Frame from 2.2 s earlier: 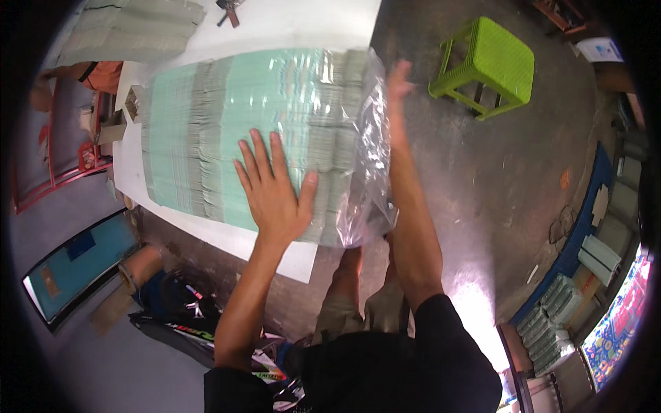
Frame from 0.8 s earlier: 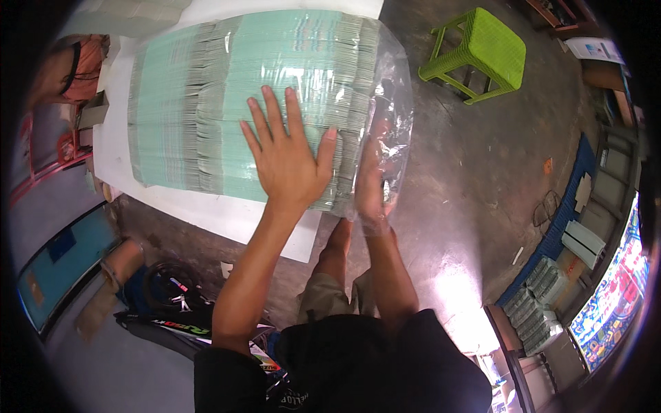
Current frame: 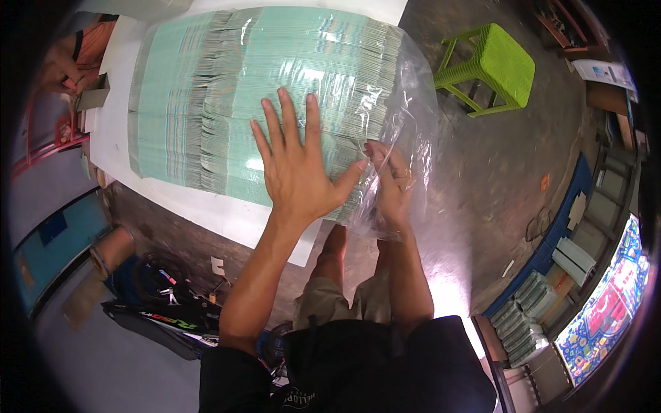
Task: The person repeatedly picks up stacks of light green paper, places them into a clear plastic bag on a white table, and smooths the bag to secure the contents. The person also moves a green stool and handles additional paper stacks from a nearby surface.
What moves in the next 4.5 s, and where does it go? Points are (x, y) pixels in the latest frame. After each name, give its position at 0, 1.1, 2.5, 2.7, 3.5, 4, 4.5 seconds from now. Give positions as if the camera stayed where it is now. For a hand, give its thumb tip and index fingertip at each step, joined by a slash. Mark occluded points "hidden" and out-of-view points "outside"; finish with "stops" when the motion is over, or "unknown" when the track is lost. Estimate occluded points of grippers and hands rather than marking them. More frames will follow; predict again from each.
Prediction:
left hand: (360, 160)/(308, 95) (351, 178)/(302, 118) (347, 179)/(303, 121) (348, 181)/(302, 123) (350, 173)/(296, 121) unknown
right hand: (373, 157)/(370, 149) (353, 173)/(348, 152) (357, 161)/(351, 156) (360, 167)/(354, 156) (351, 188)/(349, 177) (374, 170)/(363, 155) (373, 154)/(360, 149)

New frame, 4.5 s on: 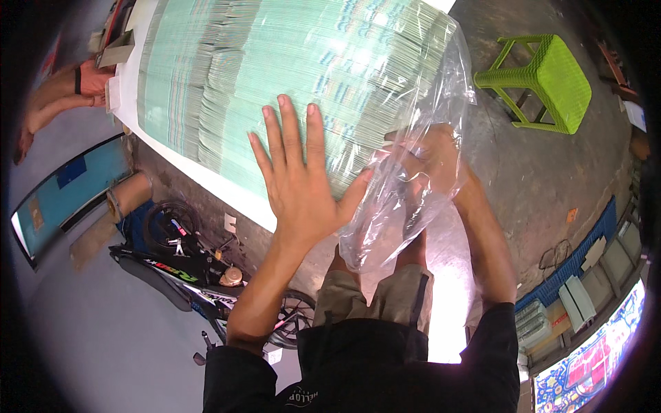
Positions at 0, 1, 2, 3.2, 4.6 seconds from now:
clear plastic bag of light green paper stacks: (291, 88) (284, 94) (291, 88) (267, 62) (285, 84)
left hand: (365, 170)/(309, 103) (367, 168)/(313, 103) (373, 152)/(306, 100) (364, 159)/(308, 110) (349, 93)/(280, 36)
right hand: (397, 154)/(384, 145) (383, 190)/(381, 174) (450, 133)/(453, 106) (421, 75)/(441, 58) (417, 154)/(438, 137)

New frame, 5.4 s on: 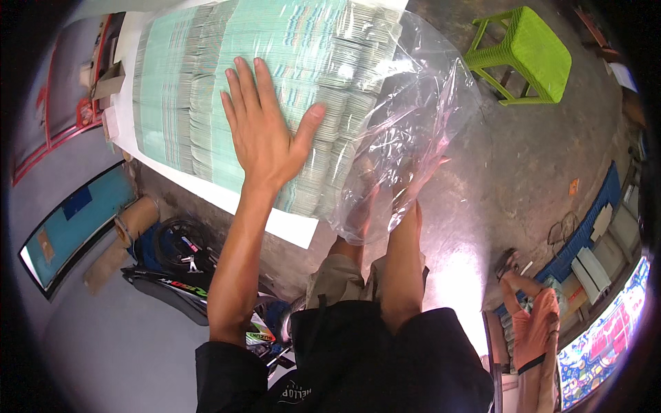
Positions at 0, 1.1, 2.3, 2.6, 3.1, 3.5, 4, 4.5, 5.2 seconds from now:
clear plastic bag of light green paper stacks: (266, 98) (275, 100) (267, 107) (262, 91) (245, 107) (260, 95) (242, 96) (241, 96) (219, 102)
left hand: (321, 108)/(256, 61) (344, 142)/(276, 82) (346, 132)/(277, 86) (395, 218)/(360, 161) (276, 187)/(284, 182) (293, 196)/(307, 172) (309, 241)/(312, 217) (331, 242)/(330, 223) (303, 205)/(317, 208)
right hand: (425, 156)/(434, 140) (440, 51)/(434, 38) (395, 175)/(383, 154) (415, 185)/(412, 175) (545, 169)/(545, 177) (362, 15)/(361, 19) (390, 78)/(387, 38) (401, 86)/(401, 44) (348, 42)/(351, 28)

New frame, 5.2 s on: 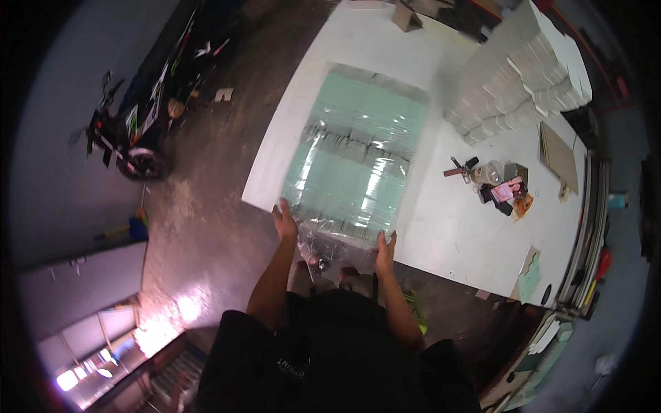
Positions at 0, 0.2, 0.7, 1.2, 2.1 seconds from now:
clear plastic bag of light green paper stacks: (356, 153) (361, 159) (350, 165) (361, 167) (361, 167)
left hand: (282, 201)/(275, 202) (288, 227)/(283, 231) (298, 224)/(272, 217) (269, 241)/(265, 240) (277, 342)/(278, 327)
right hand: (380, 234)/(391, 230) (389, 256)/(399, 249) (359, 243)/(373, 237) (392, 290)/(398, 290) (385, 284)/(392, 278)

